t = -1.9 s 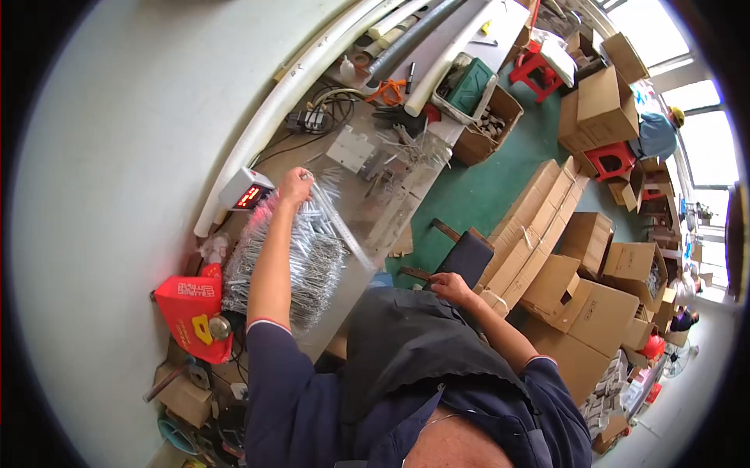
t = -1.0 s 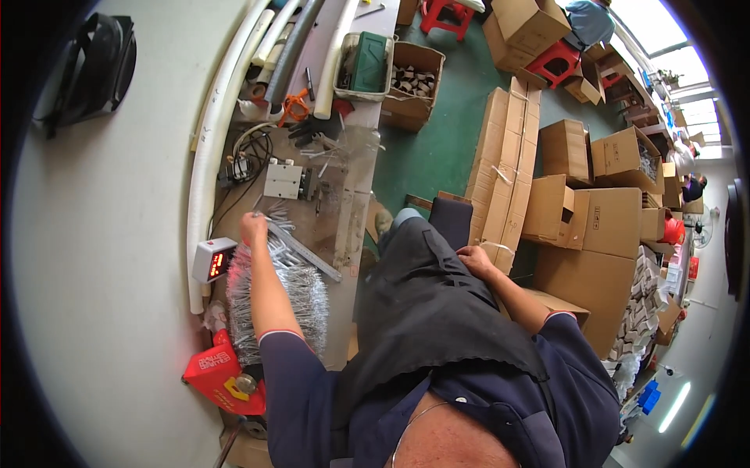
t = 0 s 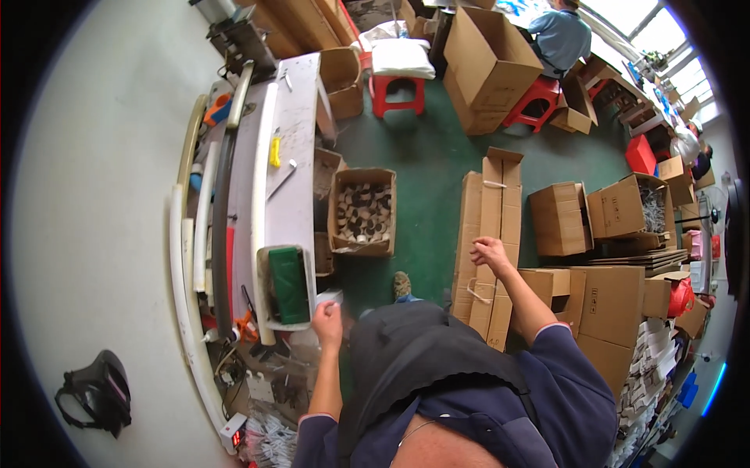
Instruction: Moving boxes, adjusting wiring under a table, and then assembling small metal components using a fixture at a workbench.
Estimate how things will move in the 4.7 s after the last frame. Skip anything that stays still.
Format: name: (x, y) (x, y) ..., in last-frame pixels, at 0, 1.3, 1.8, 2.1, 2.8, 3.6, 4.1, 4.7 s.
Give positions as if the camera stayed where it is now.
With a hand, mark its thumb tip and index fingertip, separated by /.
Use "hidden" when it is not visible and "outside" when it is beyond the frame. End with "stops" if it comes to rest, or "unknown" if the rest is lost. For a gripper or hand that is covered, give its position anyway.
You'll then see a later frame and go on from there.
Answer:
red plastic stool with white foam cushion: (400, 76) (400, 76) (400, 76) (397, 78) (416, 88) (429, 86) (431, 90) (431, 105)
long-handled metal dustpan: hidden (392, 11) (392, 11) (392, 11) (392, 11) (394, 33) (393, 33) (390, 54)
left hand: (335, 305)/(332, 304) (357, 128)/(355, 129) (377, 112)/(375, 114) (377, 71)/(368, 71) (404, 72)/(395, 77) (395, 45)/(396, 49) (384, 17)/(385, 21) (390, 27)/(386, 29)
right hand: (475, 244)/(471, 242) (480, 116)/(477, 120) (449, 73)/(447, 77) (419, 64)/(431, 71) (436, 71)/(447, 82) (430, 73)/(436, 63) (433, 78)/(441, 71) (434, 97)/(443, 91)

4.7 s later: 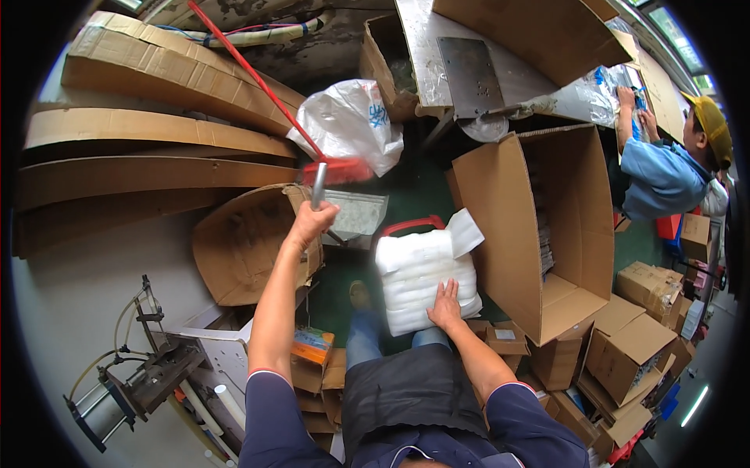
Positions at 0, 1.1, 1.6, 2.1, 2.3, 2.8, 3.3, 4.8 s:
red plastic stool with white foam cushion: (424, 275) (427, 313) (422, 312) (427, 329) (432, 334) (437, 339) (442, 341) (451, 346)
long-handled metal dustpan: (352, 219) (410, 209) (426, 205) (426, 205) (426, 205) (426, 205) (426, 205) hidden
worn open cardboard box with scraps: (252, 243) (252, 243) (252, 243) (262, 242) (274, 235) (306, 223) (335, 195) (382, 187)
left hand: (337, 205)/(330, 219) (449, 194)/(444, 210) (348, 249)/(334, 236) (319, 253)/(312, 249) (336, 252)/(334, 250) (366, 224)/(360, 221) (383, 187)/(372, 192) (343, 285)/(346, 284)
right hand: (428, 310)/(443, 283) (416, 359)/(439, 349) (426, 317)/(444, 296) (443, 330)/(465, 309) (458, 335)/(482, 321) (453, 358)/(471, 346) (429, 379)/(442, 370) (423, 339)/(425, 334)

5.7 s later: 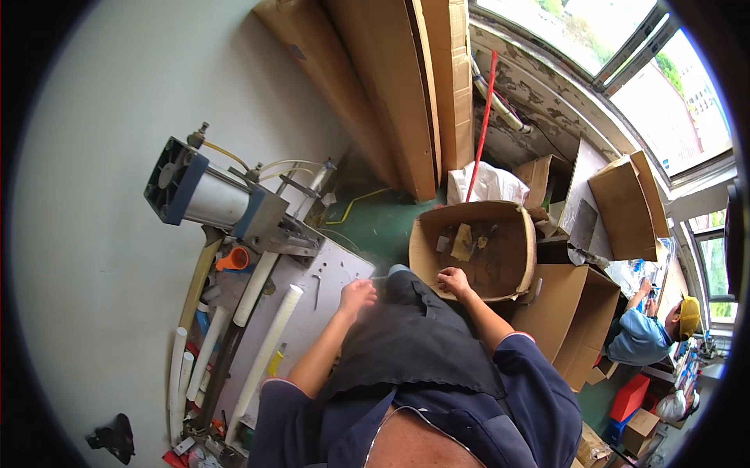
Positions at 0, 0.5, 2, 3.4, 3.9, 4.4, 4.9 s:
tall cardboard carton with smooth top flap: (393, 88) (393, 88) (374, 49) (488, 68) (483, 40) (471, 45) (471, 45)
left hand: (371, 287)/(373, 285) (356, 287)/(358, 283) (335, 69)/(337, 73) (426, 50)/(429, 54) (439, 26)/(440, 33) (355, 103)/(362, 106) (287, 74)/(292, 68)
right hand: (439, 276)/(439, 276) (443, 247)/(445, 249) (420, 9)/(410, 14) (522, 63)/(509, 60) (522, 51)/(516, 48) (436, 107)/(433, 118) (350, 19)/(343, 29)

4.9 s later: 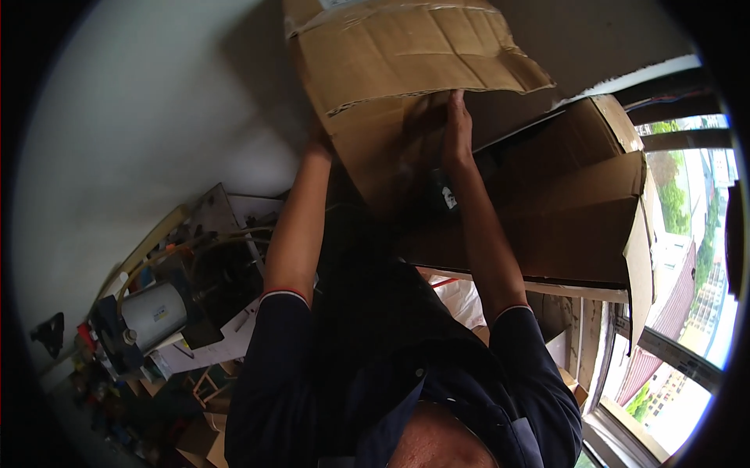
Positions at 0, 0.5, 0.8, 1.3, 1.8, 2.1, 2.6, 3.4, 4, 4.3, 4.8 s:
tall cardboard carton with red and blue JUSOU print: (398, 105) (472, 97) (489, 79) (480, 88) (445, 181) stops
translucent yellowish air hose: hidden hidden hidden hidden hidden hidden (336, 188) (336, 188) (311, 184) (313, 179) (313, 191)
left hand: (320, 98)/(336, 88) (365, 96)/(390, 99) (401, 72)/(420, 83) (388, 67)/(391, 71) (354, 192)/(354, 190) (349, 228)/(349, 227) (340, 207)/(338, 205) (337, 212)/(338, 212) (309, 182)/(311, 182) (316, 174)/(316, 175) (304, 189)/(307, 190)
right hand: (457, 90)/(440, 83) (500, 120)/(486, 108) (491, 139)/(495, 124) (384, 200)/(384, 194) (364, 211)/(365, 204) (365, 206)/(367, 203) (367, 208)/(367, 207) (356, 208)/(356, 208) (354, 206)/(358, 203) (351, 207)/(355, 204) (352, 213)/(355, 209)

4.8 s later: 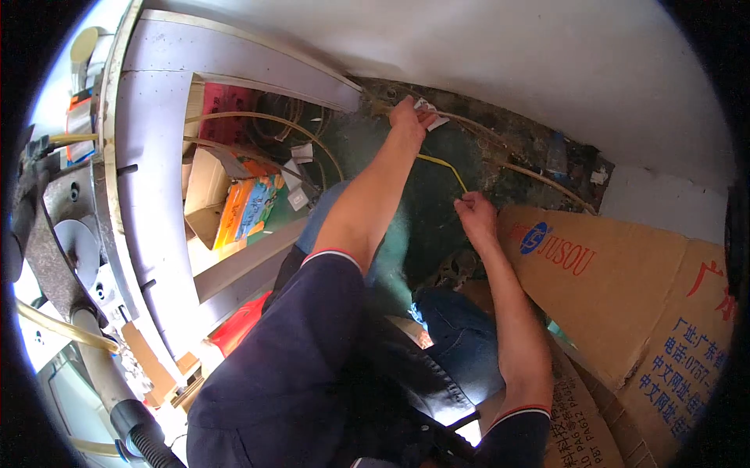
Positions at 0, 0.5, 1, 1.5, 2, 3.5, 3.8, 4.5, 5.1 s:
translucent yellowish air hose: (420, 110) (438, 128) (438, 128) (403, 98) (407, 93) (608, 22) (607, 22) (624, 52) (517, 39)
left hand: (408, 96)/(412, 100) (343, 185)/(342, 180) (390, 129)/(383, 129) (408, 92)/(403, 91) (438, 107)/(421, 97) (604, 170)/(596, 150) (622, 242)/(626, 215) (654, 238)/(660, 201) (615, 295)/(608, 266)
right hand: (456, 202)/(464, 197) (442, 212)/(449, 205) (439, 213)/(446, 205) (444, 216)/(449, 210) (439, 212)/(445, 206) (442, 201)/(447, 188) (446, 198)/(446, 185) (441, 179)/(448, 166) (486, 6)/outside

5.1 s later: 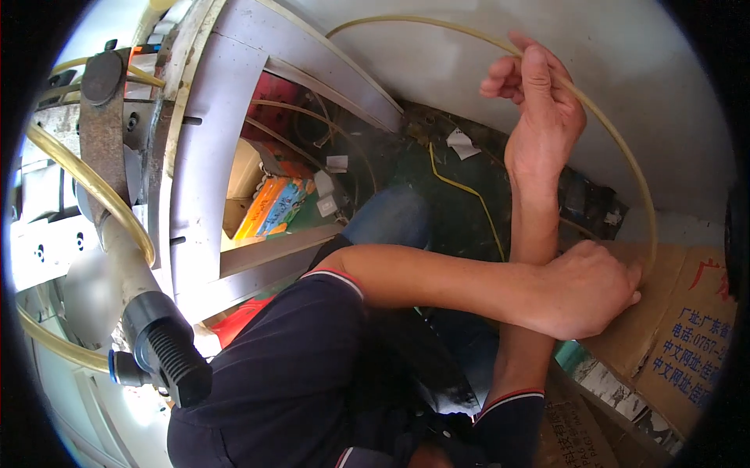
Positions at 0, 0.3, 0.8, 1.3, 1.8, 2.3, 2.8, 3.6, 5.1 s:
translucent yellowish air hose: (557, 76) (605, 70) (597, 54) (417, 122) (499, 162) (498, 161) (498, 162) (489, 159) hidden
left hand: (624, 303)/(618, 280) (583, 248)/(578, 240) (407, 20)/(442, 24) (439, 122)/(444, 124) (505, 162)/(507, 158) (539, 198)/(538, 190) (542, 204)/(536, 198) (533, 202)/(526, 195) (480, 186)/(476, 183)
right hand: (537, 50)/(525, 33) (640, 92)/(609, 65) (680, 127)/(647, 92) (427, 112)/(431, 130) (479, 217)/(479, 225) (544, 212)/(544, 212) (536, 219)/(530, 216) (468, 226)/(466, 225) (490, 231)/(489, 227)

